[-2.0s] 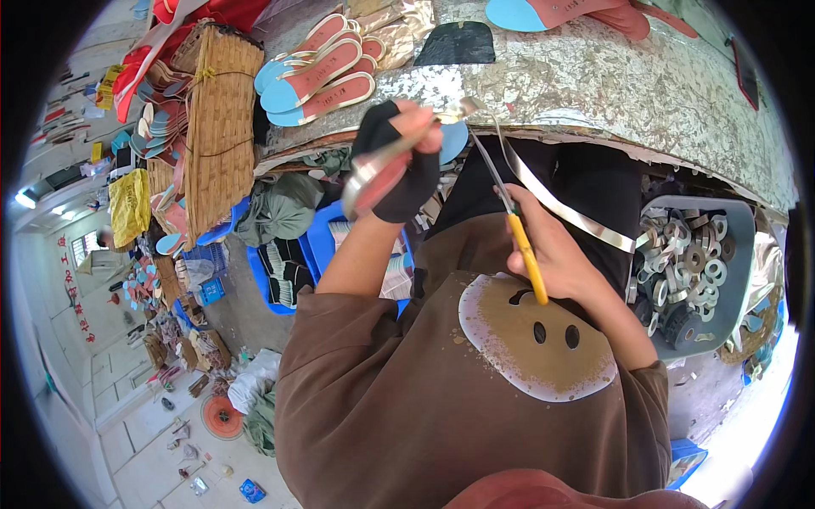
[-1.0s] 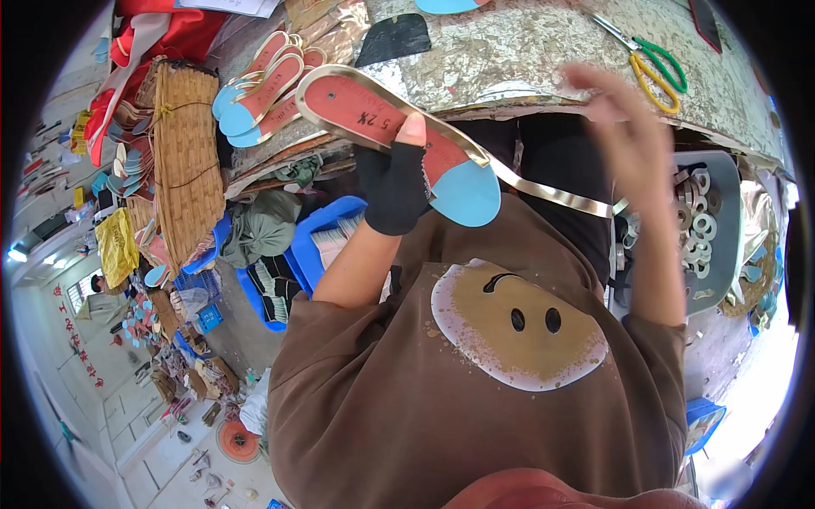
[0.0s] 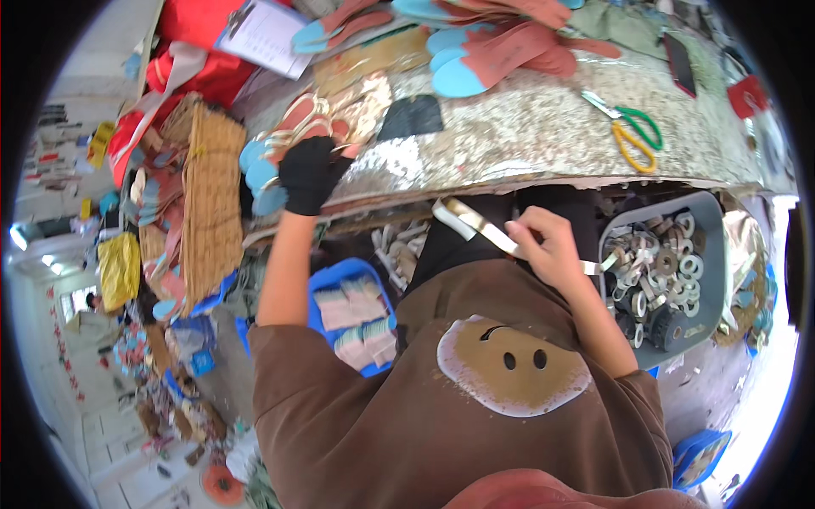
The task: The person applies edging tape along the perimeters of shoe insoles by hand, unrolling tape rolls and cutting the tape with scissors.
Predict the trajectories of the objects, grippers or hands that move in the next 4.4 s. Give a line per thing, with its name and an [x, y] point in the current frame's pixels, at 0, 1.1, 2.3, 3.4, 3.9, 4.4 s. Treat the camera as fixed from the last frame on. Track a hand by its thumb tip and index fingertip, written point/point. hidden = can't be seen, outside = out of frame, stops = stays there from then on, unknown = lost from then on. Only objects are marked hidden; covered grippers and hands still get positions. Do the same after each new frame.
red insole with blue toe: [494, 57] [549, 80] [472, 142] [487, 155] [480, 154] [486, 151]
strip of gold edging tape: [507, 242] [516, 246] [517, 245] [529, 231] [531, 238] [538, 243]
left hand: [354, 151]/[332, 151] [446, 194]/[446, 178] [449, 133]/[442, 122] [446, 141]/[447, 138] [464, 144]/[467, 139] [475, 136]/[481, 131]
right hand: [511, 227]/[520, 234] [581, 129]/[585, 92] [480, 127]/[475, 118] [478, 133]/[484, 128] [481, 136]/[490, 137] [500, 140]/[501, 133]

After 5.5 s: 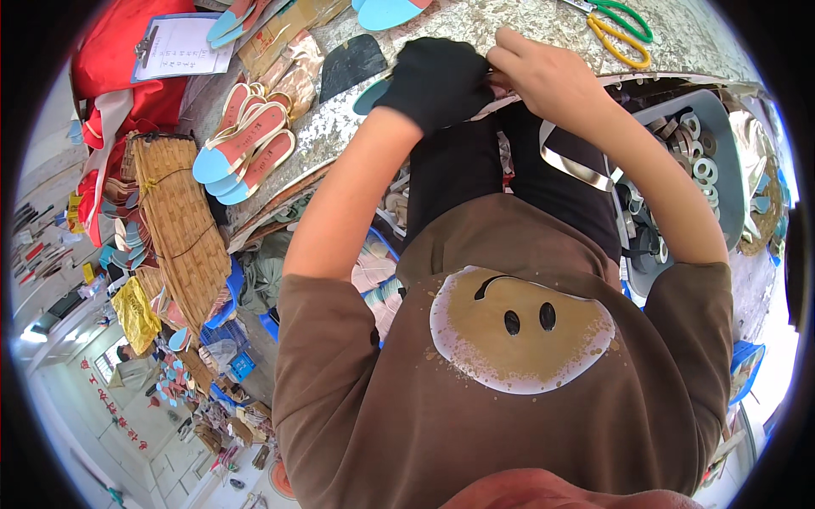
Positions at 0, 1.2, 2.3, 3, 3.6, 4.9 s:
scissors with yellow and green handles: [609, 19] [609, 19] [609, 19] [609, 19] [609, 19] [477, 198]
red insole with blue toe: [465, 87] [383, 194] [376, 215] [411, 168] [415, 199] [395, 203]
strip of gold edging tape: [551, 155] [461, 153] [596, 183] [593, 177] [587, 180] [507, 151]
left hand: [493, 86]/[473, 76] [368, 159]/[384, 140] [422, 186]/[406, 171] [460, 165]/[473, 120] [435, 229]/[444, 214] [420, 162]/[406, 148]
right hand: [502, 76]/[501, 60] [407, 174]/[409, 152] [474, 187]/[460, 163] [467, 161]/[474, 163] [496, 189]/[496, 191] [464, 230]/[464, 179]

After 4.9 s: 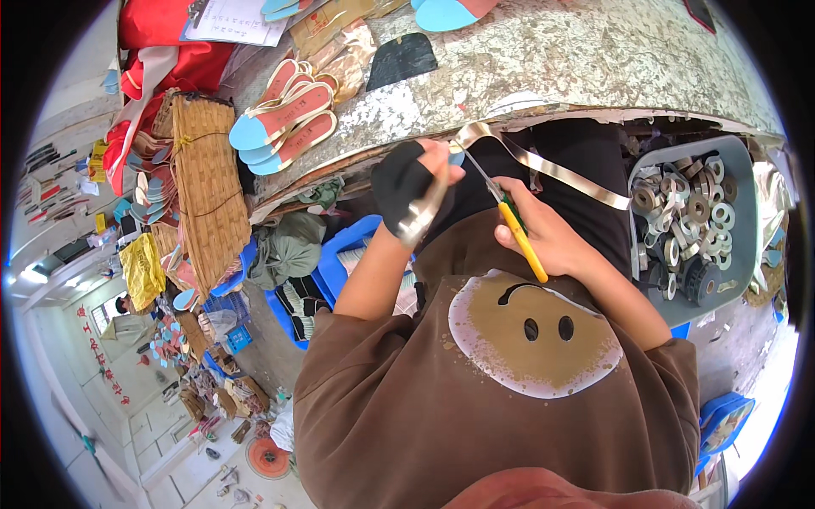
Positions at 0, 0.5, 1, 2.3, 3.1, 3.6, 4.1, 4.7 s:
scissors with yellow and green handles: [506, 206] [523, 204] [633, 51] stops
red insole with blue toe: [429, 197] [389, 192] [414, 161] [283, 138] stops
red insole with blue toe: [469, 8] [469, 8] [469, 8] [469, 8] [481, 63] [498, 84] [485, 84] [494, 89]
strip of gold edging tape: [541, 165] [557, 173] [557, 173] [535, 149] [561, 167] [594, 135] [578, 125] [580, 121]
left hand: [459, 162]/[449, 146] [412, 181]/[412, 161] [408, 140]/[419, 138] [447, 41]/[423, 15] [439, 67]/[427, 45] [453, 68]/[454, 53] [450, 70]/[445, 38] [451, 82]/[447, 77]
right hand: [490, 234]/[496, 186] [514, 240]/[521, 208] [537, 161]/[521, 132] [549, 127]/[562, 121] [567, 143]/[568, 123] [467, 44]/[454, 24] [463, 59]/[459, 52] [490, 73]/[496, 66]

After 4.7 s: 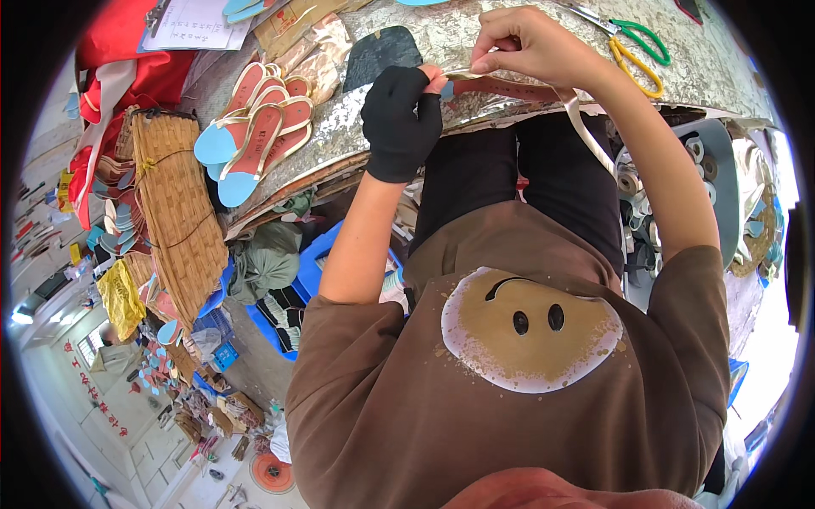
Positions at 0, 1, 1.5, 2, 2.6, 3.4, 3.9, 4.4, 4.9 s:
red insole with blue toe: [492, 87] [496, 84] [518, 94] [536, 110] [511, 197] [501, 206] [510, 178] [502, 210] [526, 155]
strip of gold edging tape: [576, 117] [498, 63] [519, 81] [547, 102] [551, 156] [502, 163] [519, 160] [496, 164] [525, 180]
left hand: [438, 78]/[434, 73] [471, 67]/[476, 61] [500, 82]/[504, 78] [541, 112]/[526, 100] [489, 187]/[478, 177] [464, 130]/[473, 137] [532, 178]/[519, 149] [517, 174]/[504, 153] [493, 158]/[510, 172]
right hand: [483, 68]/[488, 61] [527, 72]/[529, 63] [542, 81]/[555, 74] [568, 95]/[594, 90] [592, 164]/[589, 149] [501, 182]/[519, 176] [532, 171]/[540, 165] [531, 178]/[545, 178] [551, 164]/[533, 172]

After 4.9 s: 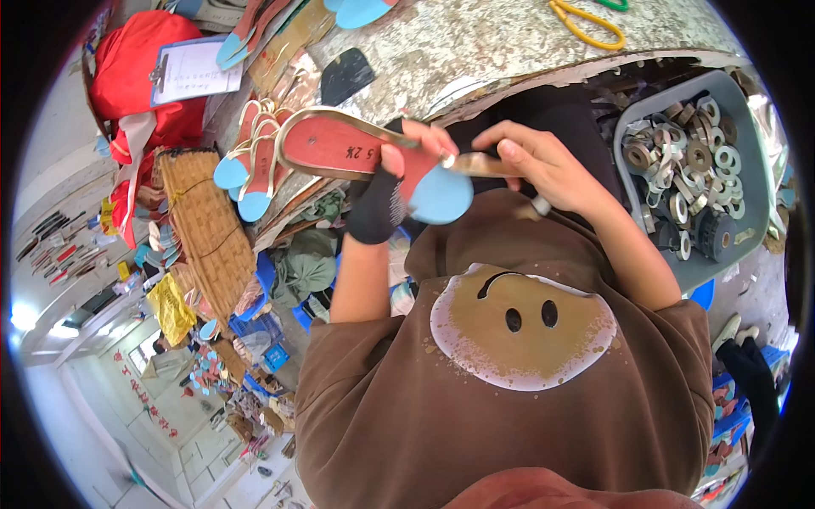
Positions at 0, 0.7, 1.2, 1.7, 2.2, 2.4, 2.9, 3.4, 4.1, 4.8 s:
scissors with yellow and green handles: [582, 15] [581, 6] [512, 203] [535, 194] outside stops
red insole with blue toe: [376, 155] [386, 141] [379, 162] [394, 193] [402, 150] [424, 152] [384, 165] [277, 179] stops
strip of gold edging tape: [494, 167] [510, 137] [490, 101] [504, 105] [504, 105] [504, 105] [504, 105] [504, 105] [511, 103] [494, 100]
left hand: [392, 159]/[443, 164] [391, 127]/[422, 124] [417, 131]/[401, 118] [445, 167]/[432, 140] [415, 134]/[399, 120] [438, 138]/[430, 131] [367, 164]/[378, 161] [290, 150]/[249, 155] [479, 147]/[470, 116] [513, 108]/[498, 105]
right hand: [494, 147]/[487, 158] [608, 21]/[602, 3] [502, 267]/[502, 176] [527, 227]/[525, 179] [513, 107]/[524, 99] [486, 164]/[509, 165] [456, 197]/[471, 196] [559, 136]/[568, 139] [599, 150]/[604, 154] [666, 185]/[667, 188]

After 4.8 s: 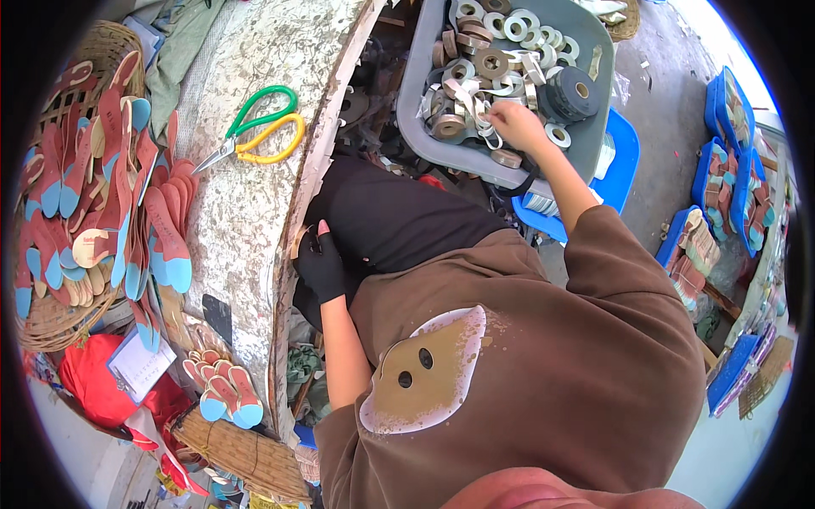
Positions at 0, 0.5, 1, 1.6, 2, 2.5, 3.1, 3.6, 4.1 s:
strip of gold edging tape: [301, 239] [289, 286] hidden hidden hidden hidden hidden hidden hidden
roll of gold edging tape: hidden hidden hidden [487, 99] [354, 221] [306, 249] [293, 273] [289, 281] [288, 280]
left hand: [321, 223]/[315, 225] [300, 281]/[306, 284] [359, 386]/[347, 384] [377, 268]/[362, 251] [348, 238]/[331, 217] [286, 288]/[264, 240] [319, 277]/[267, 264] [318, 283]/[266, 278] [319, 283]/[266, 277]
right hand: [489, 119]/[494, 119] [453, 115]/[447, 106] [469, 118]/[464, 108] [498, 75]/[489, 87] [366, 171]/[352, 187] [319, 224]/[313, 238] [313, 275]/[306, 248] [314, 269]/[310, 254] [313, 266]/[312, 255]

